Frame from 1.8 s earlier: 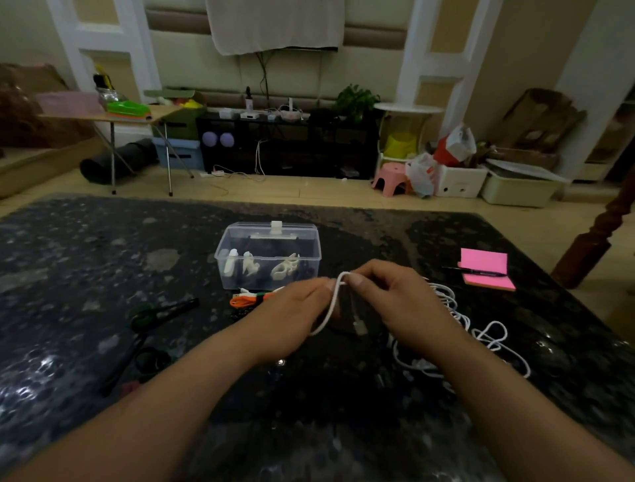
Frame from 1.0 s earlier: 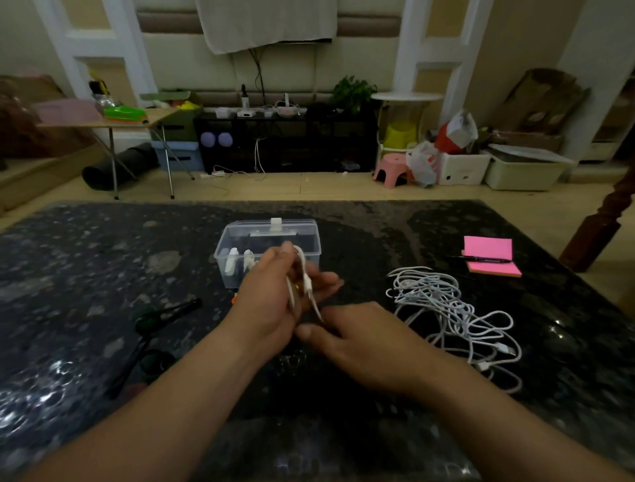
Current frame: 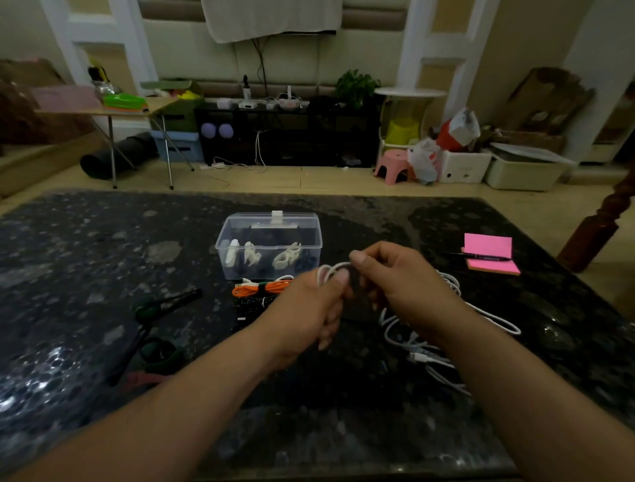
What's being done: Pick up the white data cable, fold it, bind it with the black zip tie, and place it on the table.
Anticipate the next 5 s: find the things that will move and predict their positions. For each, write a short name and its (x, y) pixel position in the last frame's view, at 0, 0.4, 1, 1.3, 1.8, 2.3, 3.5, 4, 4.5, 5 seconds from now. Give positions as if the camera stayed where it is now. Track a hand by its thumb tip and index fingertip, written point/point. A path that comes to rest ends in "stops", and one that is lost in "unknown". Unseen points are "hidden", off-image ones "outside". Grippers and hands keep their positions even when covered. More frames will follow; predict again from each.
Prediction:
white data cable: (332, 276) (295, 264) (277, 261) (343, 302) (303, 266) (308, 274) (311, 304) (262, 300) (93, 235) (118, 236)
left hand: (343, 273)/(346, 296) (298, 234)/(315, 252) (297, 228)/(292, 242) (371, 306)/(367, 310) (319, 238)/(324, 257) (321, 252)/(325, 265) (316, 340)/(303, 246) (259, 326)/(248, 316) (100, 237)/(108, 269) (128, 241)/(131, 274)
right hand: (353, 253)/(353, 271) (362, 292)/(358, 307) (365, 290)/(369, 301) (355, 267)/(354, 270) (325, 290)/(319, 300) (317, 298)/(299, 299) (294, 313)/(291, 311) (249, 300)/(249, 306) (162, 333)/(152, 324) (161, 299)/(157, 301)

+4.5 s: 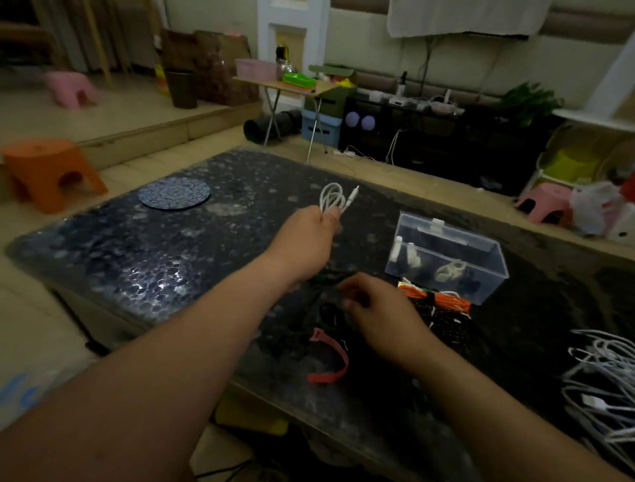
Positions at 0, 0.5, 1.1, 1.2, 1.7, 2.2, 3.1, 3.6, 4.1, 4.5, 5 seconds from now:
white data cable: (333, 201) (348, 208) (348, 278) (349, 275) (421, 258) (504, 299) (524, 295) (532, 290) (532, 285) (538, 288) (528, 289)
black zip tie: hidden (345, 275) (380, 293) (380, 294) hidden hidden (500, 297) (521, 300) (536, 285) (540, 288) (511, 290)
left hand: (336, 204)/(335, 234) (356, 215)/(345, 244) (347, 294)/(329, 299) (347, 290)/(332, 295) (429, 277)/(419, 287) (514, 326)/(510, 337) (502, 322)/(516, 334) (512, 292)/(534, 324) (517, 277)/(538, 293) (522, 289)/(544, 305) (509, 298)/(552, 319)
right hand: (346, 304)/(338, 292) (352, 273)/(348, 274) (392, 288)/(387, 291) (391, 287)/(387, 288) (429, 293)/(424, 285) (488, 343)/(481, 348) (509, 303)/(503, 320) (526, 303)/(519, 322) (546, 300)/(537, 308) (544, 302)/(531, 309) (515, 298)/(501, 303)

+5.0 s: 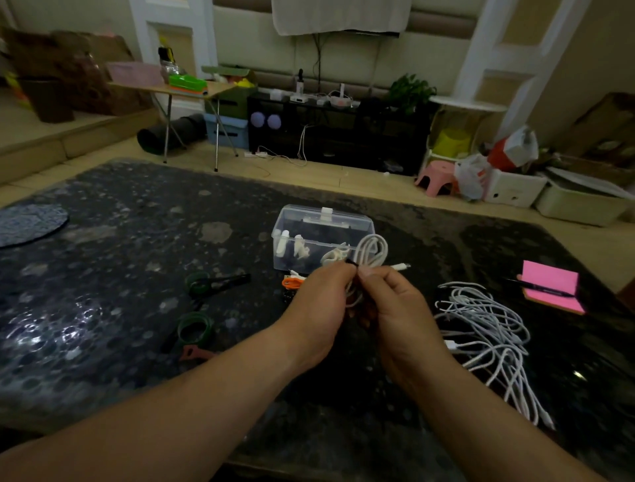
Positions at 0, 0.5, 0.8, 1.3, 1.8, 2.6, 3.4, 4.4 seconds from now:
white data cable: (366, 260) (365, 258) (356, 257) (355, 260) (361, 252) (359, 255) (359, 249) (359, 237)
left hand: (355, 272)/(384, 284) (350, 268)/(372, 263) (338, 263)/(354, 254) (345, 257)/(358, 263) (351, 255)/(364, 274) (347, 244)/(364, 268) (344, 238)/(370, 259) (352, 242)/(360, 260)
right hand: (359, 271)/(347, 278) (364, 266)/(365, 287) (362, 270)/(361, 284) (356, 272)/(350, 273) (359, 267)/(354, 274) (362, 263)/(365, 274) (365, 262)/(360, 264) (361, 256)/(351, 271)

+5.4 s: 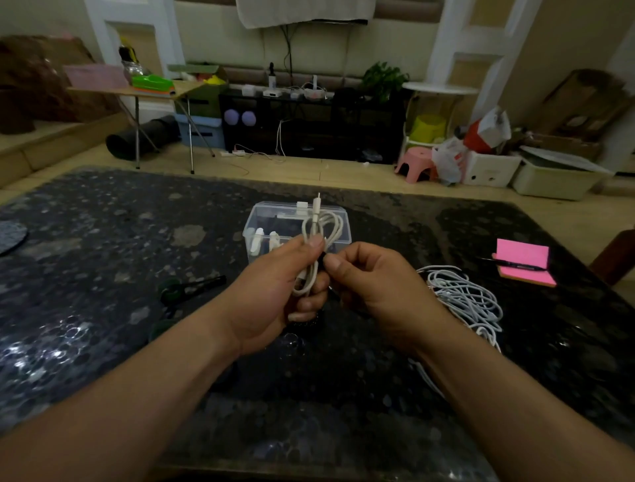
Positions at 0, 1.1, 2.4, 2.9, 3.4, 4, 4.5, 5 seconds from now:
white data cable: (316, 246) (313, 250) (294, 266) (293, 277) (293, 283) stops
black zip tie: (322, 258) (308, 260) (288, 268) (289, 281) (292, 284) stops
white data cable: (465, 298) (465, 298) (465, 298) (465, 298) (465, 298) (465, 298) (454, 309) (460, 306)
left hand: (321, 240)/(328, 258) (298, 240)/(315, 270) (287, 278)/(291, 265) (284, 284)/(287, 276) (280, 294)/(278, 262) (275, 278)/(277, 259) (401, 299)/(403, 294) (412, 304)/(412, 303)
right hand: (328, 261)/(330, 275) (320, 264)/(316, 276) (324, 263)/(322, 254) (308, 286)/(311, 263) (308, 297)/(317, 266) (331, 280)/(340, 264) (451, 277)/(445, 278) (466, 303)/(492, 324)

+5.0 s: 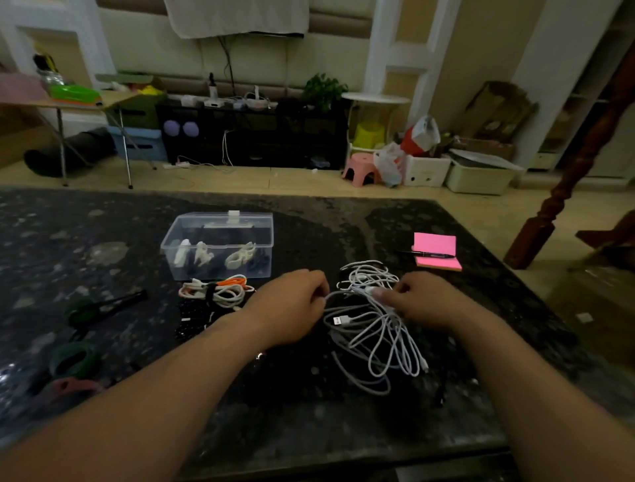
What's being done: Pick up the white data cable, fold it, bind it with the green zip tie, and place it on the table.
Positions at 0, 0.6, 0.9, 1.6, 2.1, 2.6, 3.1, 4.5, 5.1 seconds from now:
white data cable: (369, 295) (346, 260) (319, 266) (360, 249) (297, 275) (265, 286) (250, 296) (273, 319) (261, 314)
left hand: (324, 298)/(326, 297) (340, 273)/(336, 271) (321, 277)/(329, 271) (308, 357)/(335, 296) (307, 237)/(320, 242) (269, 217)/(284, 227) (268, 213)/(277, 226) (320, 286)/(295, 282) (256, 245)/(279, 262)
right hand: (374, 292)/(398, 308) (370, 242)/(355, 258) (365, 234)/(338, 270) (376, 224)/(372, 227) (321, 269)/(313, 276) (375, 253)/(367, 268) (381, 270)/(372, 233) (463, 179)/(443, 195) (268, 275)/(275, 292)

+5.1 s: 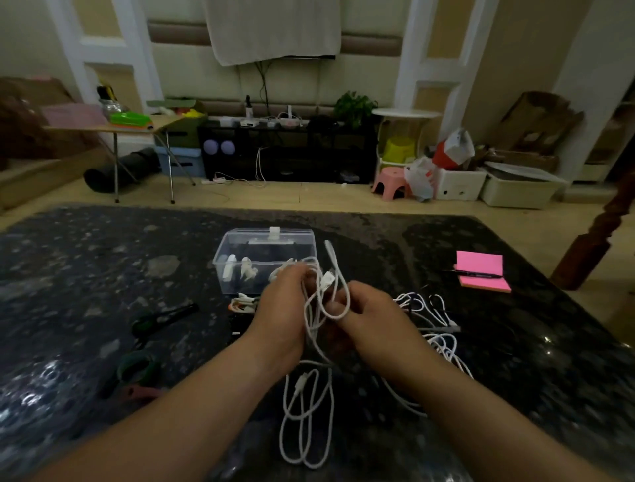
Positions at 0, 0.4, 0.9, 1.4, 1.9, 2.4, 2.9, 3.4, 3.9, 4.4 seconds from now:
white data cable: (316, 333) (319, 342) (284, 321) (327, 313) (292, 310) (265, 286) (286, 305) (296, 311) (302, 305) (277, 302)
left hand: (309, 263)/(331, 280) (353, 284)/(352, 284) (293, 234)/(298, 246) (351, 338)/(359, 313) (321, 301)/(315, 309) (285, 260)/(271, 276) (317, 295)/(312, 291) (321, 314)/(322, 310) (321, 308)/(324, 303) (296, 266)/(299, 278)
right hand: (321, 294)/(327, 311) (317, 314)/(325, 310) (285, 376)/(280, 348) (319, 305)/(325, 304) (320, 307)/(314, 320) (333, 292)/(324, 330) (308, 302)/(296, 310) (328, 303)/(316, 315) (333, 291)/(332, 306) (294, 311)/(287, 329)

